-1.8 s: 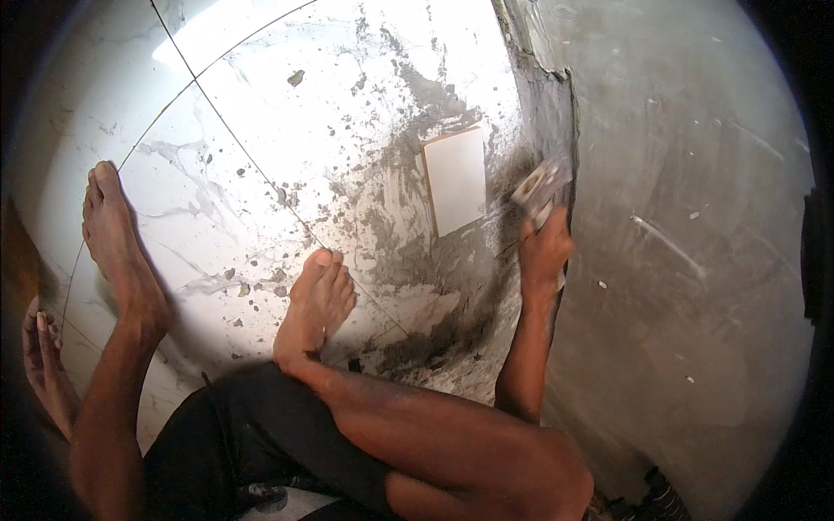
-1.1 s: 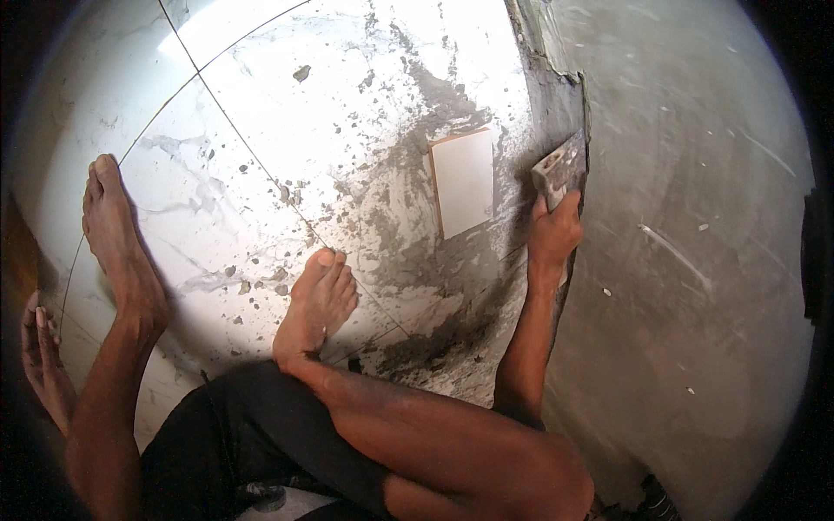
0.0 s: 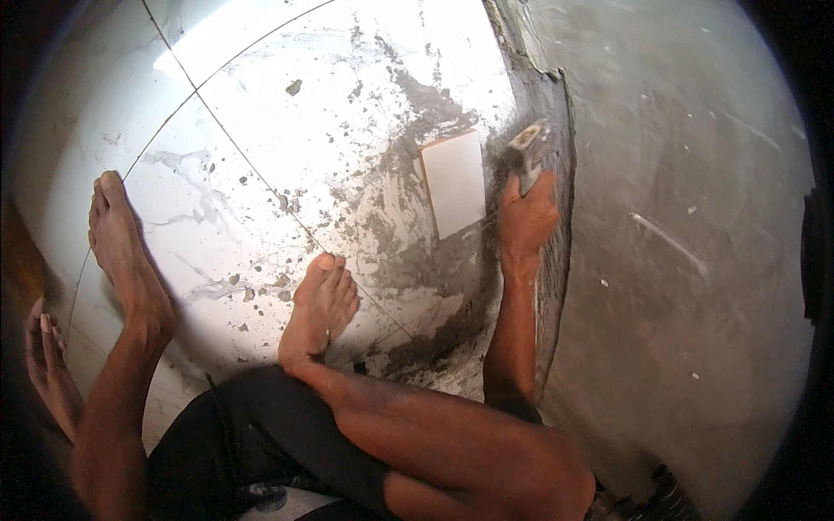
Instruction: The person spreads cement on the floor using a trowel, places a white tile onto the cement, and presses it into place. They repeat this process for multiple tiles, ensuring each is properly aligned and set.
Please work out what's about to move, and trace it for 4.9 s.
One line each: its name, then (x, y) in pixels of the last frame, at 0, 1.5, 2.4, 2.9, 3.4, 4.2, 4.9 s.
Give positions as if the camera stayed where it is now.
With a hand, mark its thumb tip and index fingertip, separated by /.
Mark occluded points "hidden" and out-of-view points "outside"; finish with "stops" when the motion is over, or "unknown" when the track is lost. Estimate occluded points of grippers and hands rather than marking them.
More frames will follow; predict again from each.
wooden-handled hammer: (529, 150) (519, 187) (543, 148) (560, 128) (556, 158) (556, 150) (537, 159)
right hand: (513, 178)/(533, 183) (508, 205)/(530, 203) (529, 174)/(549, 177) (544, 155)/(563, 163) (539, 179)/(558, 182) (541, 179)/(561, 173) (524, 177)/(546, 178)

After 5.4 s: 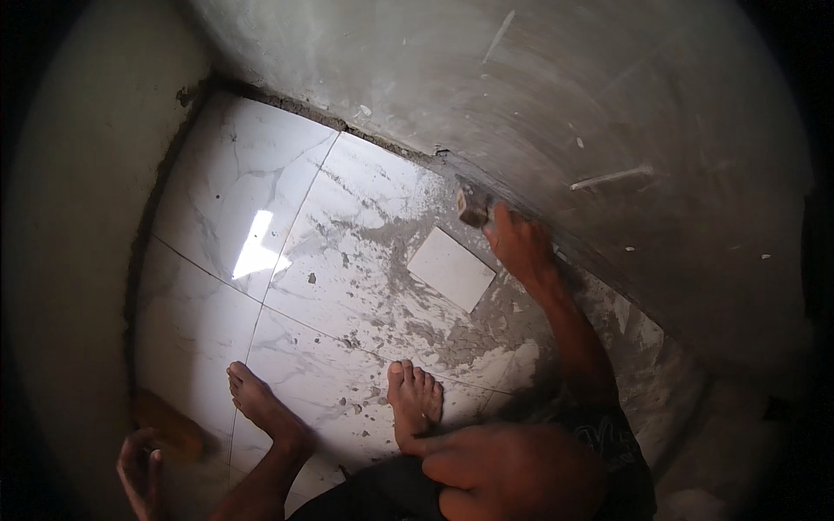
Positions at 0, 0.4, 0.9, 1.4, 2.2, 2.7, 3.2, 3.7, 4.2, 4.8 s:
wooden-handled hammer: (474, 210) (463, 195) (467, 205) (529, 317) (519, 321) (512, 323) stops
small white rectangular tile: (451, 268) (451, 268) (451, 268) (458, 269) (474, 257) (504, 208) (504, 197) (501, 193) (514, 190) (511, 193)
left hand: (238, 370)/(251, 366) (241, 360)/(245, 359) (370, 314)/(366, 283) (438, 274)/(419, 235) (459, 252)/(449, 231) (481, 190)/(470, 179) (482, 180)/(468, 171) stops
right hand: (484, 233)/(500, 219) (469, 219)/(486, 207) (475, 229)/(489, 206) (525, 340)/(537, 326) (493, 276)/(505, 265) (529, 220)/(538, 219) (529, 215)/(537, 215) (523, 212)/(534, 217) (530, 212)/(535, 221) (531, 216)/(534, 225)

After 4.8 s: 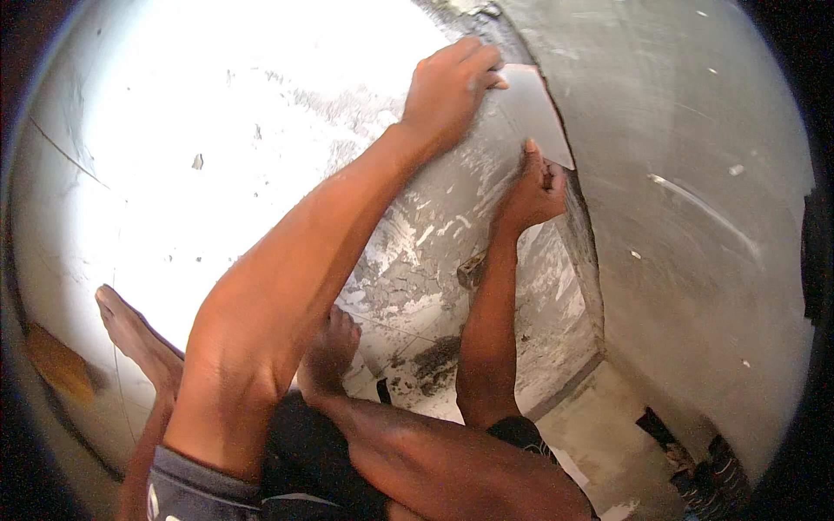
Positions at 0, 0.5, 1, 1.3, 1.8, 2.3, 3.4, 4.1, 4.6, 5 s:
small white rectangular tile: (532, 113) (517, 123) (507, 111) stops
left hand: (503, 82)/(492, 67) (485, 78)/(488, 66) (476, 71)/(469, 57) (469, 67)/(470, 55) (462, 64)/(467, 55) (459, 64)/(457, 54) (462, 61)/(459, 55) (464, 66)/(461, 52) (467, 66)/(465, 50) (473, 68)/(470, 52)
right hand: (533, 148)/(531, 160) (516, 155)/(516, 155) (508, 145)/(511, 144) stops

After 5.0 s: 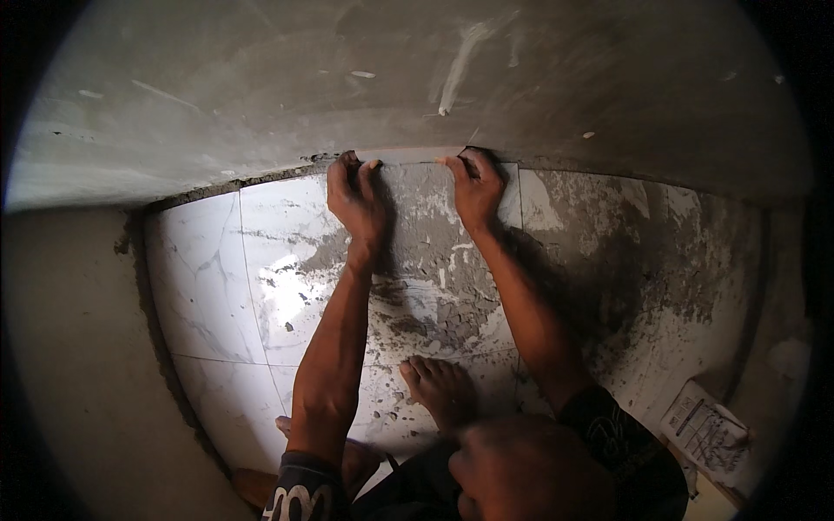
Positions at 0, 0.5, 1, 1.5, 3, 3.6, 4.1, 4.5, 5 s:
wooden-handled hammer: hidden hidden hidden (510, 266) (510, 266) (523, 260) (502, 184) (499, 197) (501, 168)
small white rectangular tile: (409, 155) (412, 154) (410, 151) (473, 154) (477, 177) (389, 283) stops
left hand: (369, 163)/(356, 159) (370, 163)/(359, 157) (372, 162)/(358, 156) (426, 163)/(418, 154) (435, 179)/(427, 176) (339, 275)/(342, 280) (346, 282)/(339, 276) stops
right hand: (453, 160)/(454, 159) (457, 156)/(460, 159) (452, 154)/(454, 156) (507, 164)/(505, 163) (506, 186)/(510, 183) (525, 298)/(542, 269) (522, 207)/(528, 183) (520, 198)/(524, 183) (532, 186)/(527, 173)

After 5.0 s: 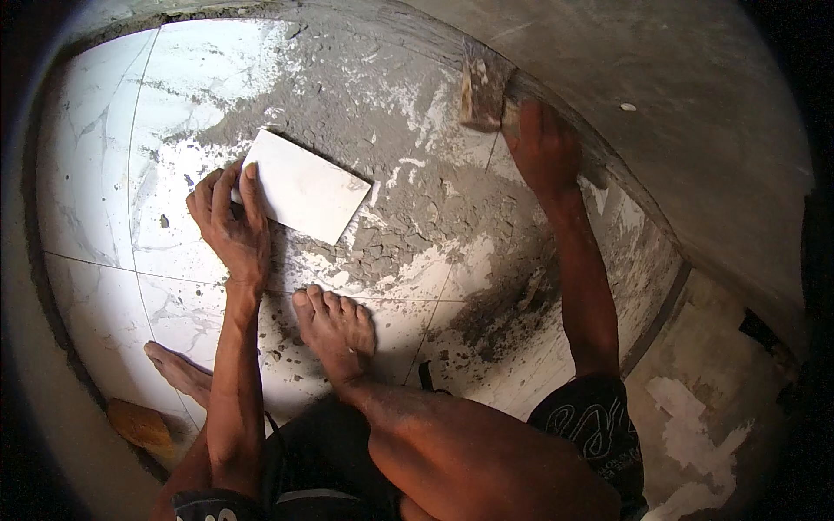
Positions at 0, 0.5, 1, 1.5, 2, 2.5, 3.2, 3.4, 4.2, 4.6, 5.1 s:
wooden-handled hammer: (486, 95) (470, 123) (485, 102) (494, 112) (481, 153) (514, 109) (480, 111) (477, 89) (478, 115) (487, 138) (496, 223)
small white rectangular tile: (305, 185) (305, 186) (306, 187) (307, 185) (304, 187) (309, 186) (307, 184) (307, 183) (305, 183) (310, 187) (356, 176)
left hand: (249, 172)/(241, 163) (249, 170)/(241, 161) (250, 171)/(241, 160) (250, 170)/(241, 159) (248, 170)/(239, 159) (250, 170)/(242, 159) (250, 170)/(241, 159) (252, 171)/(243, 160) (252, 171)/(240, 162) (275, 161)/(251, 144) (323, 136)/(307, 125)
right hand: (515, 129)/(518, 112) (500, 132)/(508, 119) (514, 131)/(519, 115) (518, 140)/(525, 124) (522, 147)/(526, 139) (538, 143)/(543, 133) (502, 138)/(511, 118) (505, 127)/(512, 109) (505, 132)/(513, 118) (496, 187)/(512, 156) (470, 257)/(487, 240)

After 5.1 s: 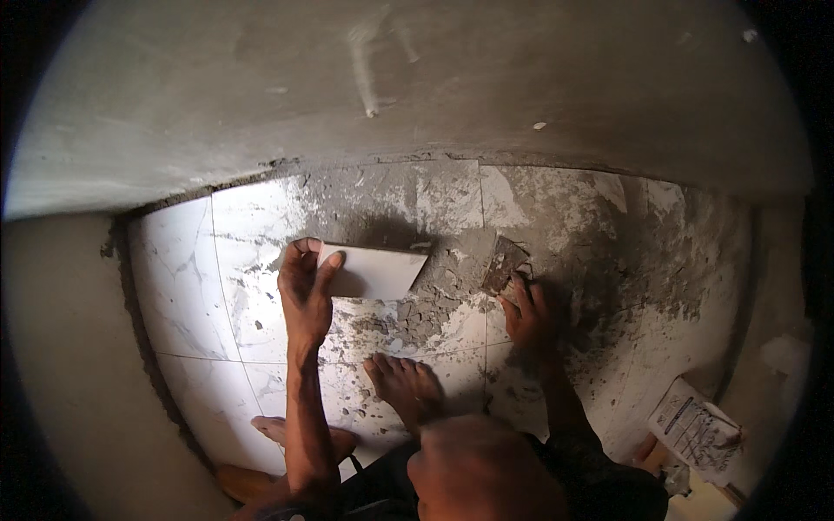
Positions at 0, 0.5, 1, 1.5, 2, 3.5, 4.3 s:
wooden-handled hammer: (506, 267) (512, 271) (520, 276) stops
small white rectangular tile: (371, 271) (381, 222) (314, 227) (434, 191) (509, 196) (421, 158) (412, 148)
left hand: (340, 252)/(329, 247) (334, 213)/(323, 203) (264, 234)/(255, 225) (393, 185)/(384, 175) (386, 211)/(360, 175) (373, 164)/(371, 160) (377, 158)/(371, 160)
right hand: (507, 301)/(517, 282) (457, 184)/(457, 163) (406, 195)/(407, 177) (464, 200)/(465, 188) (537, 208)/(543, 202) (464, 159)/(469, 160) (449, 152)/(460, 147)

